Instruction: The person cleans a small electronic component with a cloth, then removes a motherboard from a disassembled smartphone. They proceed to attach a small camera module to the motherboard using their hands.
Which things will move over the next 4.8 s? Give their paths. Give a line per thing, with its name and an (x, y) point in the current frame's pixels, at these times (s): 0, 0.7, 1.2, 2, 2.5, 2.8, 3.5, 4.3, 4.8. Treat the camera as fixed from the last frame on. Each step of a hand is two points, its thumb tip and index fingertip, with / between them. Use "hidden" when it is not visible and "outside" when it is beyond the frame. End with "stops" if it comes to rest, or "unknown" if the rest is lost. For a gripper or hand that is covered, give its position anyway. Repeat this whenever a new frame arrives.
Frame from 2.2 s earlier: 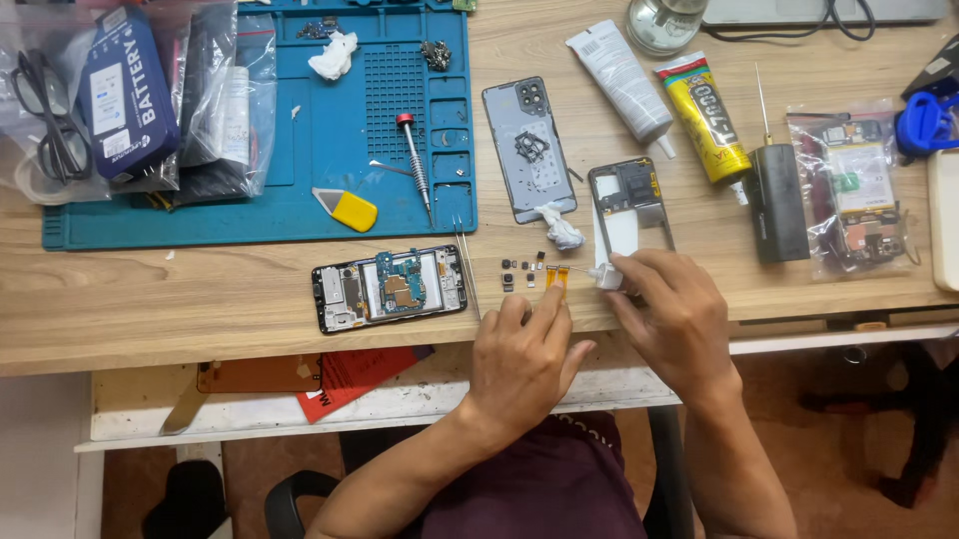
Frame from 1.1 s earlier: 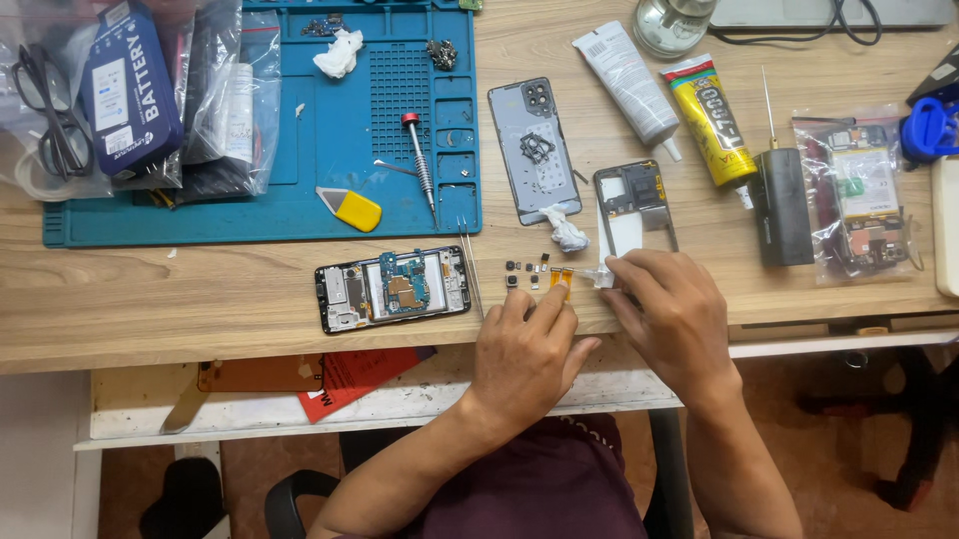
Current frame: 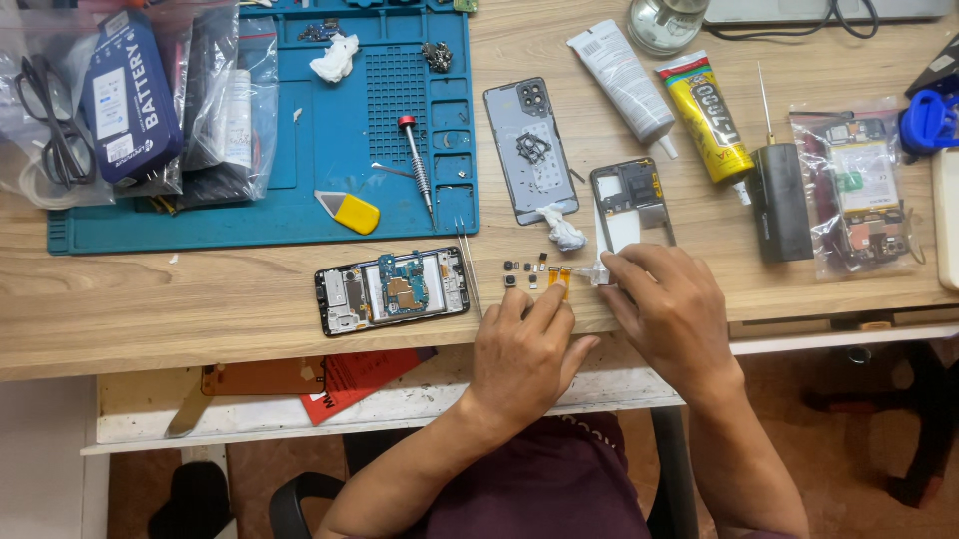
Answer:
small clear bottle: (598, 274) (590, 276) (598, 272) (724, 228) stops
crumpled white cleaning tissue: (562, 229) (562, 229) (562, 229) (562, 229) (586, 226) (560, 258) (556, 260) (558, 259) (542, 266)
left hand: (595, 337)/(566, 307) (593, 336)/(565, 308) (594, 338)/(566, 308) (596, 340)/(569, 308) (588, 337)/(562, 309) (586, 335)/(560, 312) (583, 336)/(562, 311) (582, 335)/(560, 308) (577, 345)/(560, 319)
right hand: (606, 280)/(608, 261) (599, 283)/(596, 267) (604, 279)/(601, 257) (716, 251)/(721, 246) (593, 232)/(583, 226) (567, 269)/(560, 270) (566, 264)/(557, 275) (569, 262)/(558, 271) (553, 272)/(547, 278)

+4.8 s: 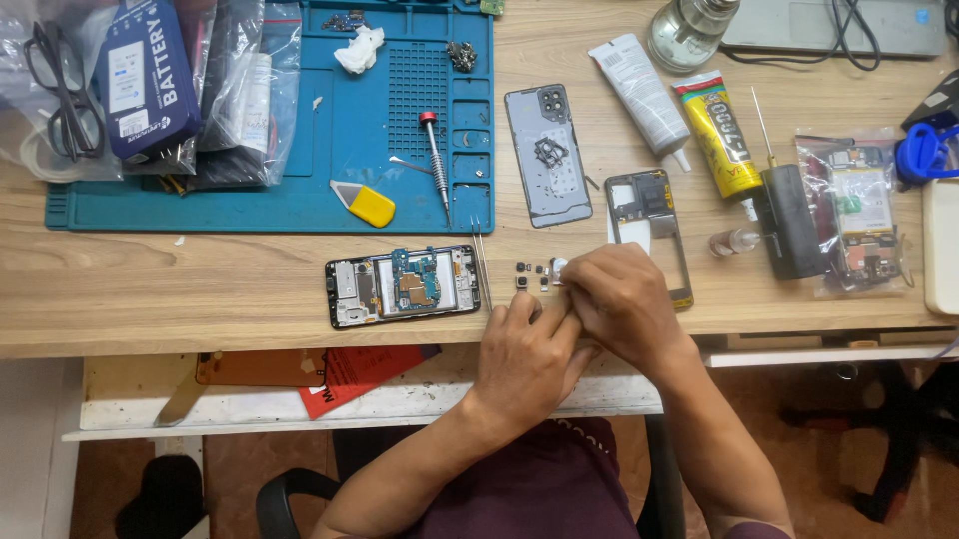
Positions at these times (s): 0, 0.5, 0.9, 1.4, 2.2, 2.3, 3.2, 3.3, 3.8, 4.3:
crumpled white cleaning tissue: (559, 269) (585, 261) (567, 268) (565, 270) (587, 256) (582, 265) (569, 261) (564, 265) (573, 263) (580, 266)
right hand: (570, 275)/(565, 281) (593, 262)/(586, 265) (580, 271)/(571, 269) (579, 269)/(572, 272) (597, 254)/(592, 262) (591, 267)/(588, 272) (576, 263)/(574, 270) (572, 267)/(570, 273) (585, 261)/(581, 266) (586, 268)/(583, 271)

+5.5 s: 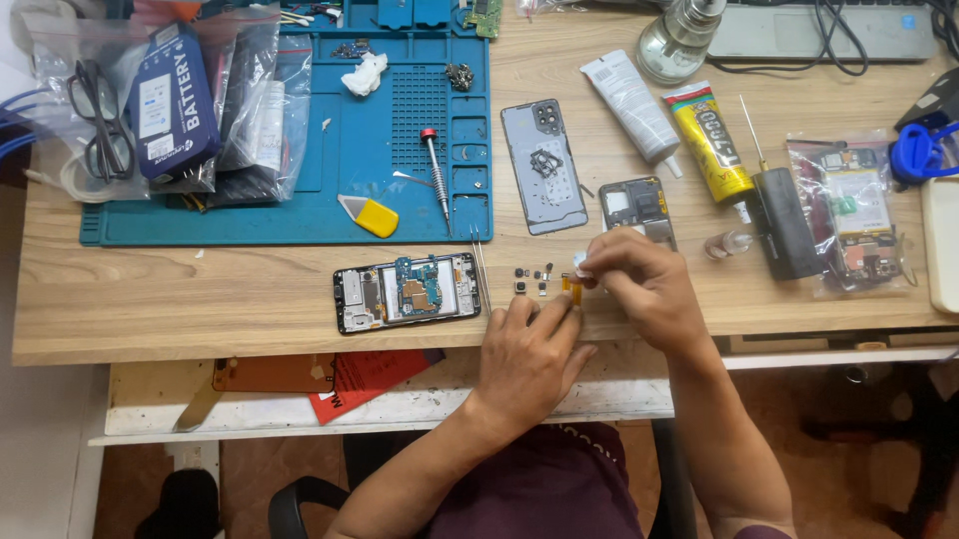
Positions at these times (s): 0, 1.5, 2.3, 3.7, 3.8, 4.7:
crumpled white cleaning tissue: (581, 265) (562, 270) (577, 267) (565, 268) (562, 271) (578, 264)
right hand: (593, 266)/(581, 268) (569, 269)/(565, 278) (583, 269)/(584, 273) (574, 270)/(572, 276) (570, 273)/(567, 277) (585, 269)/(584, 270)

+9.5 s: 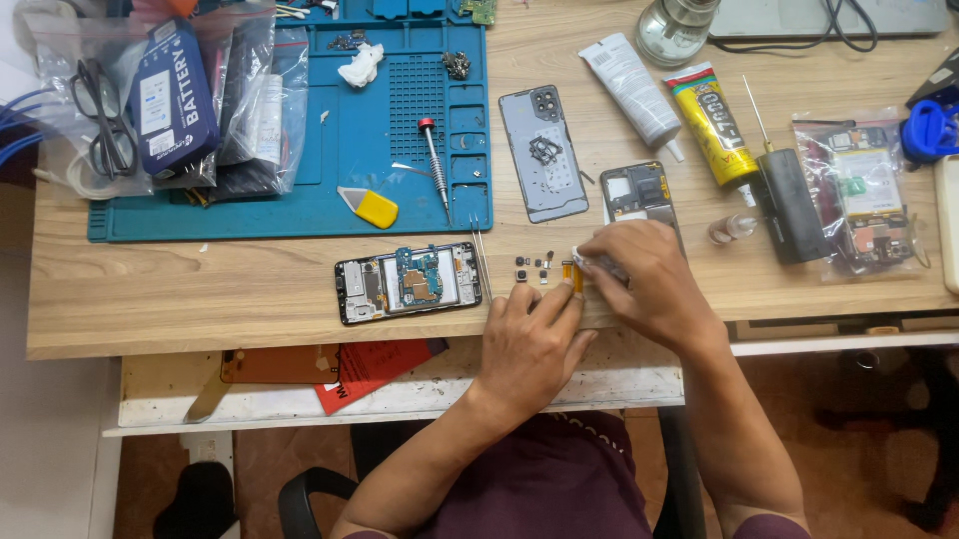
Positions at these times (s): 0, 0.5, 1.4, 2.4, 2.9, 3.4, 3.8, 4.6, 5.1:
crumpled white cleaning tissue: (578, 256) (578, 256) (583, 247) (563, 258) (605, 233) (640, 241) (596, 237) (600, 245) (600, 245)
orange flex cable: (572, 279) (572, 279) (572, 279) (572, 279) (572, 279) (577, 281) (562, 273) (546, 286) (613, 188)
left hand: (593, 332)/(579, 300) (594, 331)/(579, 298) (595, 333)/(579, 300) (590, 334)/(583, 295) (599, 337)/(580, 298) (586, 342)/(588, 302) (542, 277)/(548, 262) (523, 286)/(499, 242) (418, 285)/(421, 262)
right hand: (585, 266)/(584, 256) (588, 256)/(585, 255) (591, 246)/(588, 247) (568, 258)/(570, 259) (614, 234)/(609, 225) (668, 234)/(658, 229) (624, 224)/(621, 214) (578, 282)/(582, 246) (647, 213)/(653, 187)

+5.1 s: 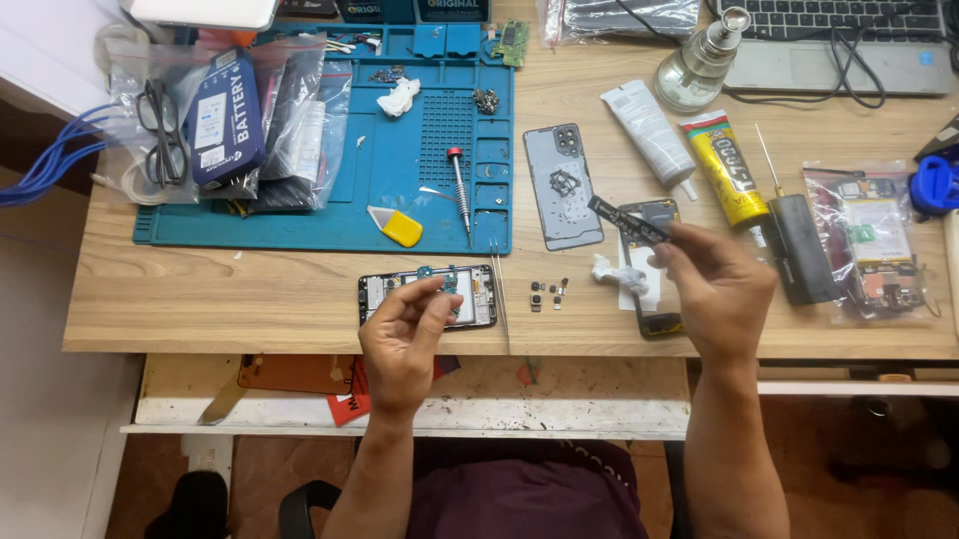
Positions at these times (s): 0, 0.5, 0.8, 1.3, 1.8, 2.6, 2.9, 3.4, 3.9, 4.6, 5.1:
orange flex cable: (629, 223) (636, 167) (625, 165) stops
metal tweezers: (501, 296) (501, 296) (501, 296) (501, 296) (501, 296) (489, 287) (501, 285) (511, 213) (508, 204) stops
left hand: (443, 302)/(447, 280) (435, 308)/(441, 291) (428, 311)/(432, 294) (375, 321)/(337, 285) (394, 347)/(358, 263) (391, 346)/(365, 262) (391, 345)/(366, 263) (389, 345)/(365, 262) (386, 349)/(364, 265) (385, 349)/(364, 266) (443, 342)/(430, 261)
right hand: (663, 248)/(669, 224) (667, 173)/(658, 174) (649, 199)/(640, 189) (677, 248)/(676, 265) (487, 341)/(481, 318) (486, 340)/(503, 320) (517, 329)/(516, 324) (515, 249)/(523, 254) (439, 317)/(426, 271) (443, 319)/(435, 276) (458, 318)/(458, 272)

